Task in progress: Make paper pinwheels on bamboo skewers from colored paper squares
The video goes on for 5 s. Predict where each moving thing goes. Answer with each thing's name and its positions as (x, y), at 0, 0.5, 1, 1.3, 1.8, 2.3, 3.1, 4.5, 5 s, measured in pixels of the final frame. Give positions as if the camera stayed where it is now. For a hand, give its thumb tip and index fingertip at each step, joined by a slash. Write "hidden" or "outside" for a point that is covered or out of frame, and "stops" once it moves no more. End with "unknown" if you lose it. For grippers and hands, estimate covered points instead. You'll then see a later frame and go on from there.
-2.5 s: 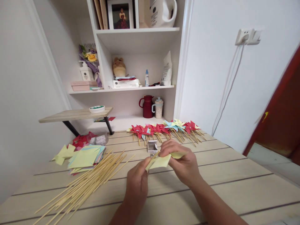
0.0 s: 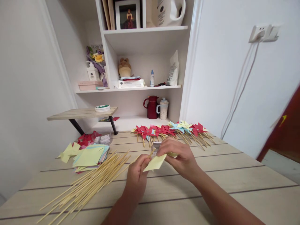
yellow paper pinwheel: (158, 161) (159, 161) (159, 160) (160, 161) (160, 161) (161, 162) (166, 167) (131, 141) (127, 143)
bamboo skewer: (151, 155) (152, 155) (153, 155) (153, 156) (153, 156) (152, 160) (153, 164) (138, 168) (138, 167)
left hand: (152, 162)/(153, 165) (151, 163)/(154, 165) (150, 164)/(154, 166) (149, 166)/(154, 166) (149, 167)/(155, 166) (147, 165)/(153, 161) (147, 168)/(151, 162) (136, 151)/(139, 149) (135, 152)/(135, 151)
right hand: (160, 154)/(157, 157) (160, 155)/(157, 157) (162, 154)/(158, 156) (161, 154)/(159, 157) (161, 154)/(158, 156) (162, 155)/(161, 158) (165, 160)/(161, 160) (140, 168)/(140, 164) (139, 175)/(141, 168)

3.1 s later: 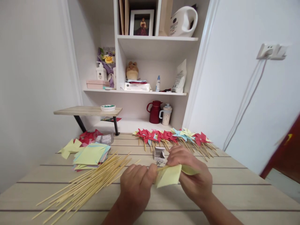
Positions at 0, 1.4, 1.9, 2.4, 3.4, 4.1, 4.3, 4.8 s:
yellow paper pinwheel: (172, 174) (135, 143) (131, 145) (127, 143) (173, 121) (170, 128) (171, 129) (172, 133)
bamboo skewer: (158, 169) (140, 172) (140, 171) (138, 165) (178, 137) (174, 140) (175, 141) (176, 143)
left hand: (152, 172)/(156, 167) (140, 154)/(142, 152) (138, 154)/(138, 154) (136, 152)/(135, 152) (154, 166)/(155, 164) (154, 167)/(156, 167) (155, 169)/(157, 169) (157, 172)/(160, 176)
right hand: (172, 166)/(168, 165) (143, 172)/(142, 167) (141, 180)/(143, 172) (139, 180)/(143, 176) (178, 147)/(177, 148) (178, 150)/(177, 149) stops

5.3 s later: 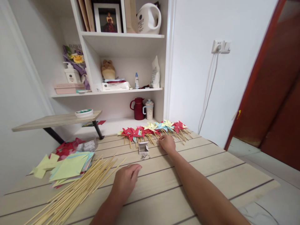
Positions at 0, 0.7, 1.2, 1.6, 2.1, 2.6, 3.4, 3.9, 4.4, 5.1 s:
yellow paper square with slits: (70, 167) (70, 167) (70, 167) (70, 167) (70, 167) (70, 167) (75, 168) (72, 168) (76, 167) (140, 154)
left hand: (140, 168)/(144, 172) (139, 170)/(143, 176) (139, 172)/(142, 180) (138, 173)/(142, 180) (137, 172)/(140, 180) (116, 161)/(121, 161) (76, 181)/(83, 163) (68, 175)/(77, 166) (70, 170)/(71, 176) (139, 168)/(145, 163)
right hand: (160, 142)/(159, 142) (159, 141)/(159, 143) (162, 139)/(161, 144) (162, 139)/(161, 144) (157, 136)/(158, 140) (138, 154)/(138, 157) (136, 157)/(136, 161) (136, 161)/(135, 166) (135, 162)/(136, 166) (139, 151)/(138, 144)

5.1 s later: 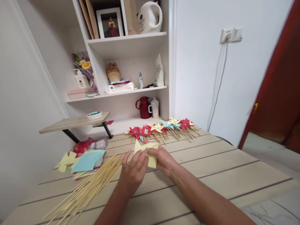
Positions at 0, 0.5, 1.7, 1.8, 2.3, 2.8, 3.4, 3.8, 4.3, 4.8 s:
yellow paper square with slits: (146, 152) (148, 153) (138, 154) (138, 154) (139, 155) (141, 156) (141, 156) (137, 153) (140, 154) (140, 158)
left hand: (146, 164)/(151, 160) (120, 151)/(130, 149) (131, 154)/(133, 163) (131, 154)/(133, 163) (134, 155)/(135, 166) (125, 154)/(138, 165) (138, 157)/(141, 167) (133, 154)/(135, 160) (132, 154)/(136, 148) (135, 156)/(140, 153)
right hand: (145, 149)/(144, 142) (148, 148)/(147, 137) (154, 138)/(143, 145) (156, 137)/(144, 145) (143, 152)/(142, 147) (145, 148)/(145, 148) (146, 149)/(145, 149) (144, 151)/(144, 143) stops

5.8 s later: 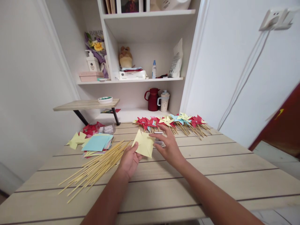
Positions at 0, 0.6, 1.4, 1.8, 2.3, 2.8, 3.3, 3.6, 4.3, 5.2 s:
yellow paper square with slits: (143, 144) (145, 142) (145, 140) (148, 139) (149, 139) (148, 141) (154, 146) (155, 149) (153, 146) (141, 143)
left hand: (139, 142)/(143, 141) (140, 141)/(143, 138) (139, 140)/(144, 136) (142, 141)/(147, 138) (151, 148)/(151, 139) (148, 145)/(147, 142) (152, 149)/(152, 146) (154, 149)/(148, 137) (151, 146)/(150, 142) (139, 141)/(139, 140)
right hand: (155, 143)/(150, 136) (156, 144)/(154, 127) (149, 148)/(148, 149) (150, 147)/(152, 147) (151, 145)/(154, 146) (156, 140)/(157, 130) (154, 148)/(155, 142) (155, 150)/(156, 145) (152, 145)/(151, 141) (153, 145)/(149, 144)

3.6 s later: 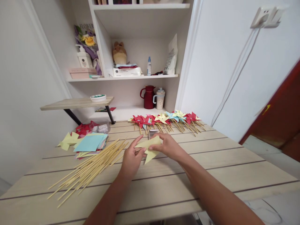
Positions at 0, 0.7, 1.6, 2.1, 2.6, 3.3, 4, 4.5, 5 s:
yellow paper square with slits: (150, 148) (147, 144) (135, 141) (137, 143) (139, 144) (137, 143) (141, 144) stops
left hand: (148, 148)/(143, 135) (145, 145)/(145, 140) (134, 140)/(134, 139) (135, 141)/(136, 141) (138, 143)/(139, 143) (136, 142)/(137, 142) (142, 145)/(142, 149) (144, 145)/(143, 150) (140, 143)/(141, 143)
right hand: (149, 148)/(151, 143) (146, 143)/(145, 140) (147, 144)/(143, 143) (148, 149)/(139, 146) (144, 149)/(143, 150) (144, 152)/(141, 152) (143, 149)/(147, 150) (146, 146)/(147, 134) (149, 140)/(147, 131)

